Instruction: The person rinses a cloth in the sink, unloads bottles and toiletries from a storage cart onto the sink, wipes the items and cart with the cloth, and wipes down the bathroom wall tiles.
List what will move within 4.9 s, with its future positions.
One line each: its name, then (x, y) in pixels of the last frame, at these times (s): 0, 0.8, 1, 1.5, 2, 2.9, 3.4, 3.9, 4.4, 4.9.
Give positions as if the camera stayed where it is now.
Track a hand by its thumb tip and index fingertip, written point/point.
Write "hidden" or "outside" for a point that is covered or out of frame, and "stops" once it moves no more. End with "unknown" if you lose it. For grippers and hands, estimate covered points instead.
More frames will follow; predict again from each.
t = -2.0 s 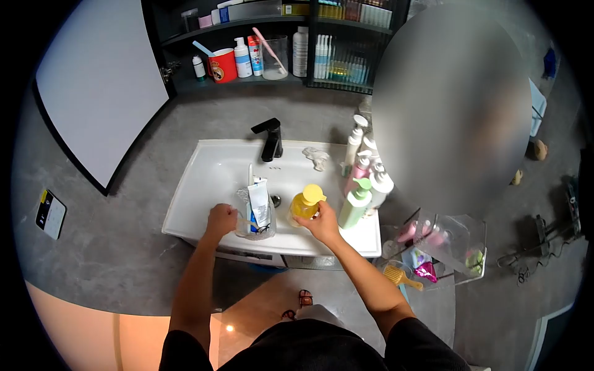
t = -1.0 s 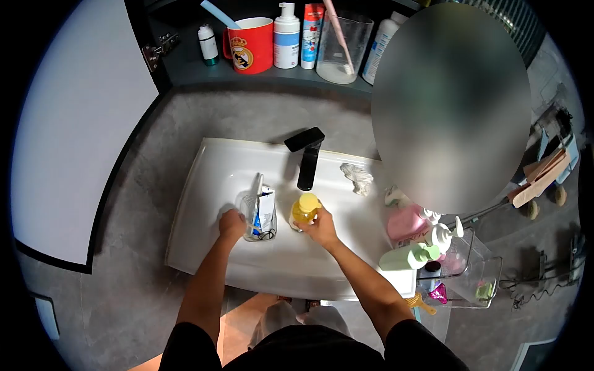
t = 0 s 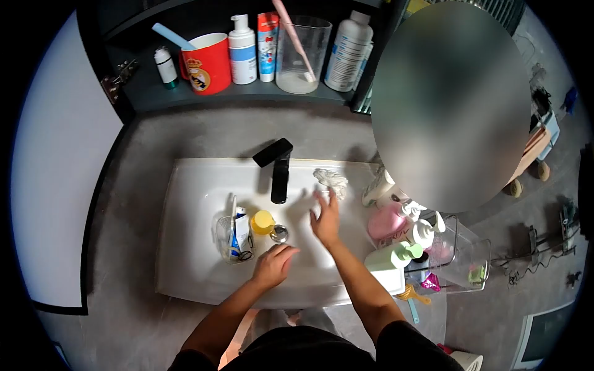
white cloth: (330, 182) (356, 276) (411, 291) (472, 264) (461, 249) (433, 234) (427, 252) (436, 265) (451, 266) (457, 262)
left hand: (290, 260)/(297, 249) (361, 287)/(361, 267) (420, 297)/(418, 284) (466, 264)/(464, 242) (451, 245)/(455, 222) (449, 246)/(457, 222) (452, 245)/(459, 222) (451, 244)/(458, 222) (453, 244)/(460, 224) (472, 247)/(480, 234)
right hand: (313, 211)/(317, 192) (369, 302)/(377, 286) (418, 311)/(436, 293) (483, 273)/(486, 267) (459, 255)/(467, 247) (438, 245)/(440, 233) (439, 258)/(438, 244) (441, 273)/(436, 267) (454, 269)/(458, 266) (455, 270)/(465, 264)

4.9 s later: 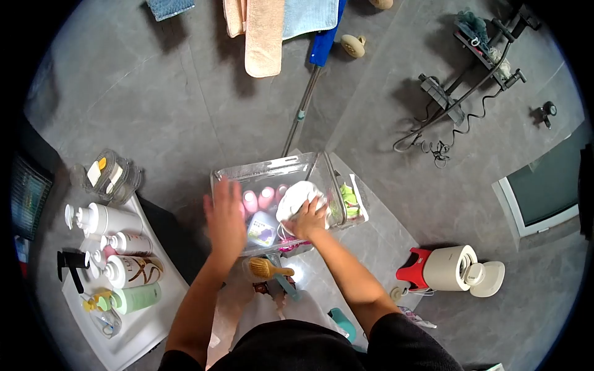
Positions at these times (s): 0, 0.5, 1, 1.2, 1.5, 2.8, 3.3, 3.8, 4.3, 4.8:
white cloth: (299, 202) (302, 181) (304, 182) (296, 187) (287, 185) (263, 169) (222, 167) (269, 169) (234, 175) (262, 173)
left hand: (239, 209)/(236, 182) (284, 251)/(278, 243) (284, 248)/(283, 237) (281, 236)/(279, 214) (220, 179)/(209, 154) (218, 188)/(210, 164) stops
right hand: (282, 226)/(304, 202) (302, 198)/(311, 178) (298, 197)/(310, 176) (283, 206)/(294, 180) (290, 176)/(295, 169) (271, 163)/(267, 160) (227, 186)/(218, 167) (278, 165)/(278, 161) (243, 177)/(234, 161) (264, 168)/(262, 166)

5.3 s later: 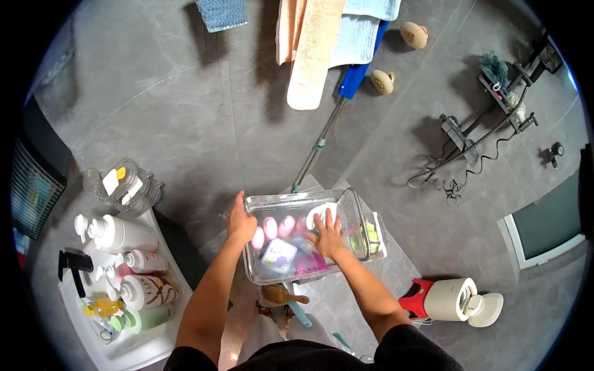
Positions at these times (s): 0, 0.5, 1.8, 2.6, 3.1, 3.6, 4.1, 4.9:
white cloth: (321, 216) (286, 213) (260, 255) (317, 205) (360, 206) (316, 264) (258, 263) (263, 265)
left hand: (247, 214)/(240, 189) (247, 218)/(238, 196) (249, 232)/(242, 207) (258, 242)/(261, 214) (258, 241)/(259, 214) (254, 233)/(241, 213) (245, 239)/(240, 227) (247, 243)/(244, 229)
right hand: (315, 234)/(318, 218) (287, 225)/(284, 210) (266, 264)/(251, 258) (312, 221)/(317, 202) (343, 219)/(341, 208) (324, 264)/(322, 257) (264, 266)/(250, 260) (267, 267)/(256, 262)

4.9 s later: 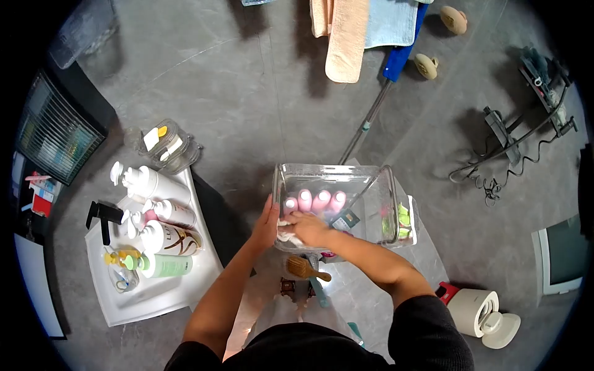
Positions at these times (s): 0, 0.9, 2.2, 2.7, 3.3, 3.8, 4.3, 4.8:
white cloth: (289, 232) (321, 190) (287, 185) (292, 180) (288, 178) (287, 176) (287, 178) (283, 182)
left hand: (275, 205)/(275, 193) (275, 205)/(276, 195) (277, 220)/(272, 193) (274, 218)/(269, 190) (272, 218)/(274, 187) (268, 214)/(274, 185) stops
right hand: (292, 234)/(282, 228) (313, 208)/(324, 185) (290, 199)/(283, 184) (297, 191)/(293, 176) (291, 189)/(286, 174) (292, 183)/(286, 173) (295, 188)/(286, 175) (290, 194)/(281, 181)

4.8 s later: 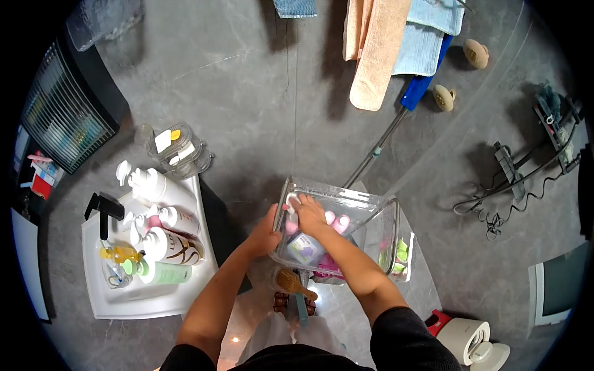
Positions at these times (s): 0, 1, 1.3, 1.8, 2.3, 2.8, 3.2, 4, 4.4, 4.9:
white cloth: (292, 202) (295, 201) (286, 206) (274, 196) (273, 189) (285, 208) (276, 220) (307, 221) (390, 249) (393, 191)
clear storage cart with toiletries: (336, 228) (336, 227) (336, 226) (333, 228) (331, 234) (325, 233) (323, 232) (327, 233) (331, 225) (332, 224)
left hand: (276, 232)/(285, 207) (276, 231)/(285, 207) (279, 221)/(283, 200) (274, 231)/(273, 213) (273, 236)/(270, 226) (267, 248)/(267, 238) (262, 249)/(262, 241) (275, 245)/(273, 234) (368, 280)/(372, 268) (375, 276)/(373, 270)
right hand: (299, 216)/(291, 201) (301, 211)/(294, 197) (290, 213)/(286, 203) (277, 202)/(274, 197) (277, 188)/(276, 187) (287, 177)/(289, 177) (264, 227)/(276, 225) (319, 222)/(323, 202) (378, 254)/(396, 249) (389, 193)/(398, 198)

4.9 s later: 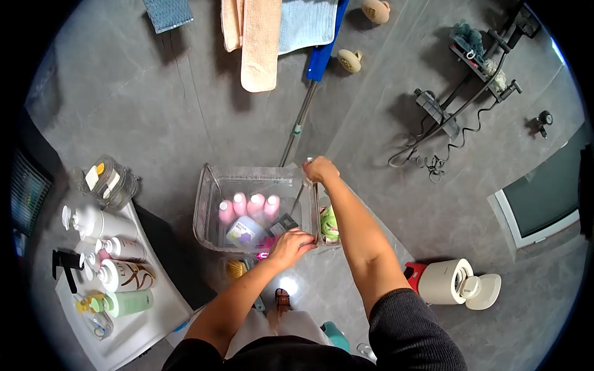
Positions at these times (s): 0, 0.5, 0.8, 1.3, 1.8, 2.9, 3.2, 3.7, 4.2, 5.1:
white cloth: (309, 161) (317, 198) (319, 228) (270, 249) (272, 248) (274, 212) (264, 224) (238, 205) (218, 215) (253, 229)
left hand: (313, 247)/(311, 242) (294, 255)/(289, 248) (289, 256)/(282, 252) (230, 252)/(226, 249) (199, 243)/(194, 237) (205, 248)/(203, 245) (202, 235)/(189, 218) (205, 242)/(197, 221) (205, 243)/(196, 220) (206, 248)/(200, 230)
right hand: (304, 164)/(317, 167) (310, 201)/(322, 202) (310, 233)/(321, 226) (279, 252)/(275, 246) (279, 251)/(275, 241) (274, 225)/(280, 199) (275, 238)/(261, 221) (247, 218)/(235, 207) (229, 220)/(216, 211) (251, 236)/(248, 224)

